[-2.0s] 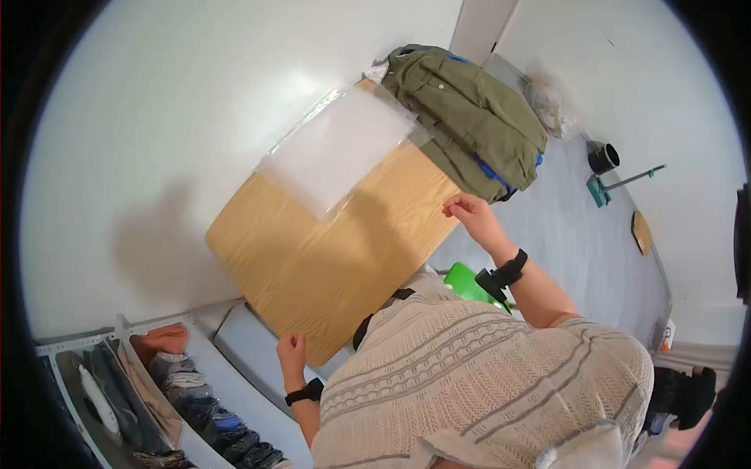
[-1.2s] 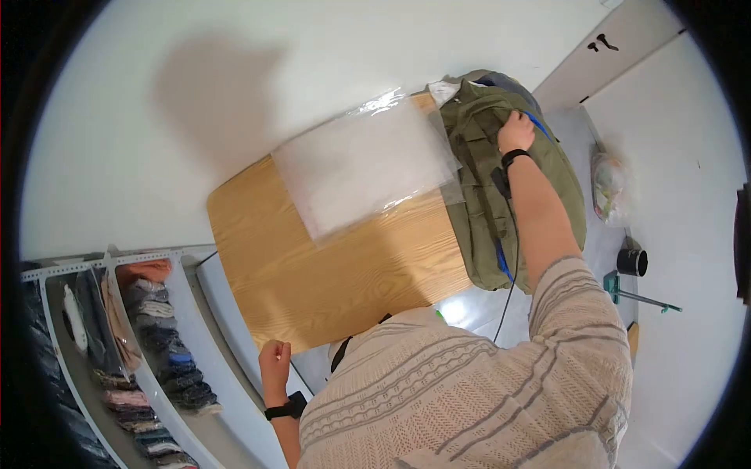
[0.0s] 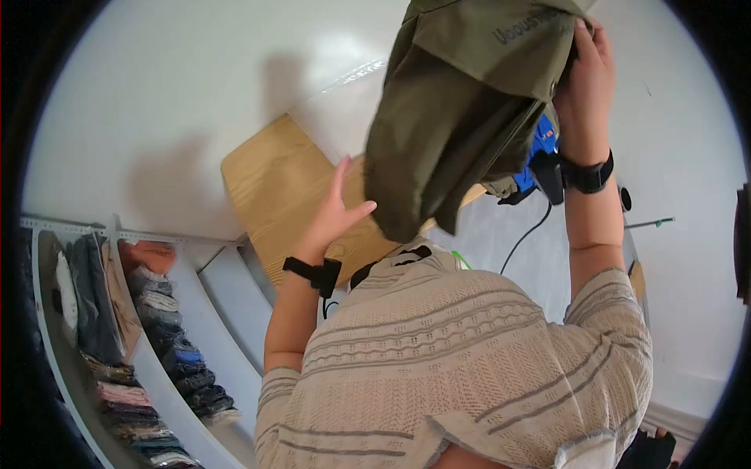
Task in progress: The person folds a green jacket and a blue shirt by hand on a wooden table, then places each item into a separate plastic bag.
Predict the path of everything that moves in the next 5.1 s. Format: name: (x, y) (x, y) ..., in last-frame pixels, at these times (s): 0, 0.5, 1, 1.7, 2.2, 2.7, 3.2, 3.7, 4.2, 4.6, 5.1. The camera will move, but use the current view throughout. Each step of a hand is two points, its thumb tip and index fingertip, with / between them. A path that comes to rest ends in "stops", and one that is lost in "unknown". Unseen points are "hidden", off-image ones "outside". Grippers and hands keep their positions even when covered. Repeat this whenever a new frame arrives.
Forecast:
olive green jacket: (464, 106) (362, 153) (344, 235) (346, 242) (353, 228) (351, 228) (365, 212) (358, 250) (356, 212) (392, 236) (351, 196)
left hand: (372, 199)/(355, 164) (223, 192)/(217, 179) (257, 235)/(264, 210) (268, 247)/(260, 227) (277, 257)/(271, 256) (288, 283)/(283, 265) (204, 267)/(204, 263) (266, 277)/(264, 275) (196, 269)/(192, 263) (151, 335)/(137, 329) (228, 186)/(224, 187)
right hand: (580, 24)/(571, 12) (516, 96)/(511, 91) (429, 206)/(425, 196) (367, 207)/(362, 200) (394, 186)/(398, 181) (393, 180)/(397, 182) (457, 140)/(448, 136) (399, 210)/(404, 224) (453, 113)/(457, 104) (559, 126)/(565, 97) (394, 92)/(398, 85)

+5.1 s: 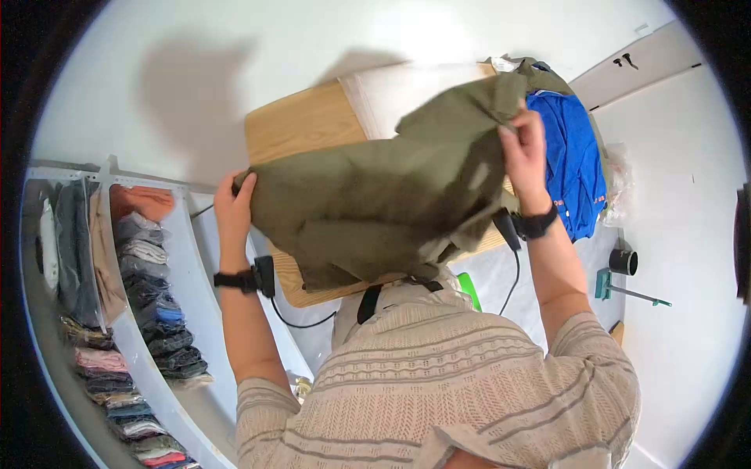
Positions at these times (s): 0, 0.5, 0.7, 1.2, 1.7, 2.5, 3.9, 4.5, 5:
olive green jacket: (387, 199) (376, 183) (378, 184) (377, 199) (381, 192) (382, 202) (390, 212) (388, 187) (394, 188)
left hand: (250, 175)/(245, 172) (283, 226)/(278, 220) (298, 262)/(292, 261) (307, 276)/(307, 273) (304, 277)/(301, 276) (270, 286)/(270, 288) (311, 294)/(312, 294) (289, 225)/(291, 223) (394, 247)/(394, 235)
right hand: (499, 130)/(509, 126) (479, 173)/(483, 162) (484, 208)/(483, 213) (469, 265)/(461, 254) (486, 230)/(483, 235) (469, 236)/(470, 243) (475, 269)/(468, 274) (454, 186)/(454, 189) (431, 211)/(420, 210)

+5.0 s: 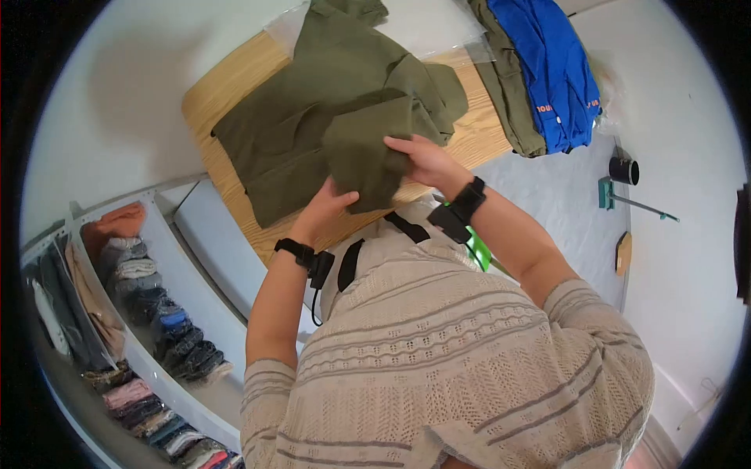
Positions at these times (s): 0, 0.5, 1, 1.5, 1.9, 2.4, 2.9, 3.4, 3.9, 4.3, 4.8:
olive green jacket: (338, 123) (347, 108) (348, 109) (343, 124) (340, 125) (341, 126) (349, 151) (341, 147) (333, 143) (357, 173) (375, 166)
left hand: (354, 188)/(354, 175) (296, 154)/(299, 145) (268, 143)/(271, 131) (264, 187)/(256, 179) (269, 198)/(261, 192) (299, 206)/(286, 181) (307, 239)/(296, 216) (236, 169)/(228, 156) (240, 174)/(242, 161) (274, 209)/(279, 197) (347, 127)/(338, 104)
right hand: (387, 139)/(375, 140) (450, 143)/(443, 122) (443, 140)/(441, 129) (449, 136)/(451, 130) (453, 139)/(452, 131) (401, 157)/(389, 136) (416, 195)/(404, 169) (339, 28)/(356, 16) (356, 27)/(357, 31) (407, 169)/(408, 153) (431, 111)/(437, 109)

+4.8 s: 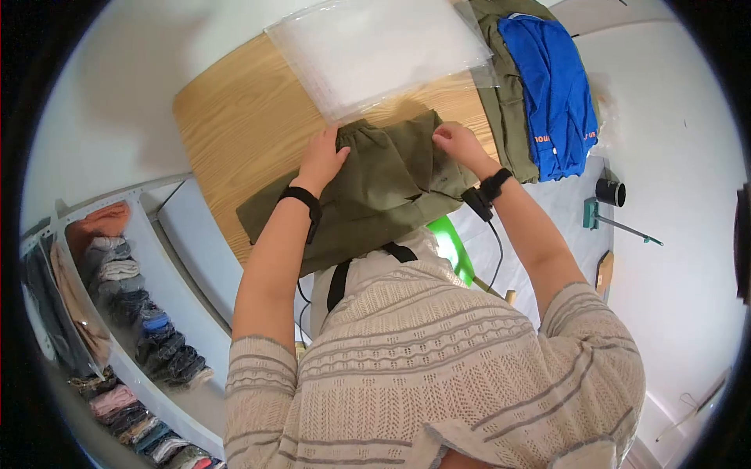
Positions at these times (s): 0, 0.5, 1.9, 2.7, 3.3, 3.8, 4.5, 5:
olive green jacket: (370, 190) (366, 186) (351, 200) (354, 200) (354, 206) (340, 205) (378, 177) (417, 158)
left hand: (344, 148)/(337, 123) (348, 214)/(349, 199) (264, 214)/(260, 220) (267, 221)/(255, 223) (272, 226)/(259, 227) (253, 244)/(251, 239) (352, 190)/(341, 171) (431, 158)/(427, 153)
right hand: (431, 138)/(437, 135) (426, 129)/(435, 133) (422, 122)/(426, 122) (422, 122)/(426, 115) (379, 146)/(394, 139) (339, 193)/(334, 167) (343, 199)/(334, 177) (390, 159)/(375, 149)

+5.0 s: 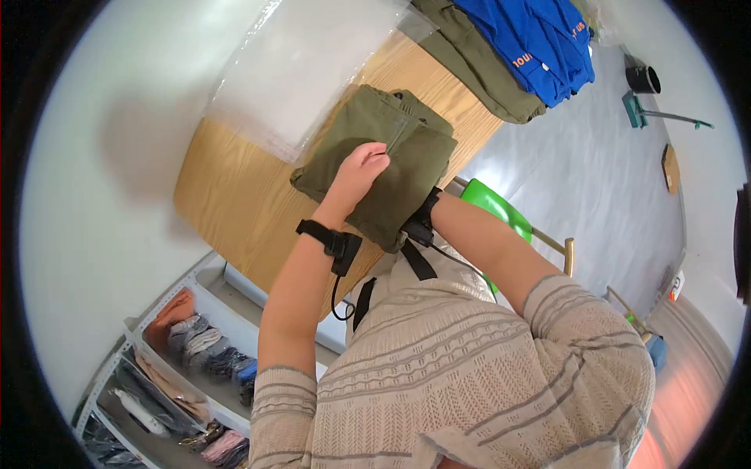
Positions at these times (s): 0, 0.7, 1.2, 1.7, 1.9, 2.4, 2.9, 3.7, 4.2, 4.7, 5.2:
olive green jacket: (378, 162) (375, 158) (375, 156) (398, 152) (406, 149) (411, 149) (443, 123) (395, 147) stops
left hand: (386, 159)/(386, 150) (364, 204)/(359, 172) (366, 193)/(361, 162) (338, 200)/(319, 189) (332, 195)/(338, 193) (368, 168)/(379, 157) (416, 182)/(427, 142) (398, 207)/(398, 188) (297, 146)/(292, 137) (294, 128)/(290, 124) (293, 135)/(292, 138)
right hand: (350, 178)/(336, 172) (413, 177)/(399, 160) (397, 182)/(383, 160) (430, 179)/(413, 162) (421, 198)/(407, 177) (421, 167)/(421, 146) (418, 186)/(404, 164) (445, 169)/(433, 147) (435, 202)/(400, 185) (430, 203)/(399, 183) (428, 202)/(397, 181)

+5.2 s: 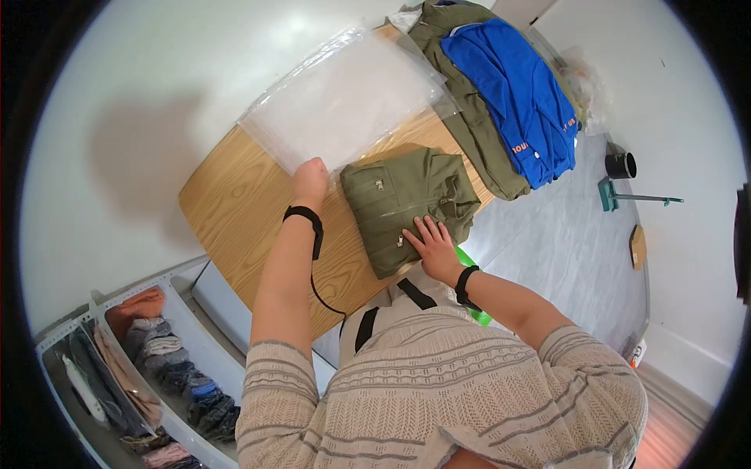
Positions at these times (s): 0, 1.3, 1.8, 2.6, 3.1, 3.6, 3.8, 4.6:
olive green jacket: (407, 205) (407, 205) (407, 205) (409, 221) (404, 221) (402, 222) (405, 235) (360, 270)
clear plastic bag: (338, 108) (289, 256) (264, 257) (266, 245) stops
left hand: (326, 169)/(323, 172) (310, 304)/(302, 290) (311, 286)/(292, 274) (370, 262)/(383, 245) (361, 242)/(362, 243) (359, 240)/(362, 241) (359, 252)/(357, 249) (312, 303)/(296, 287)
right hand: (426, 254)/(405, 230) (424, 257)/(402, 231) (423, 257)/(402, 232) (446, 245)/(434, 239) (427, 223)/(424, 208) (416, 218)/(408, 205) (420, 232)/(411, 215) (404, 286)/(392, 274)

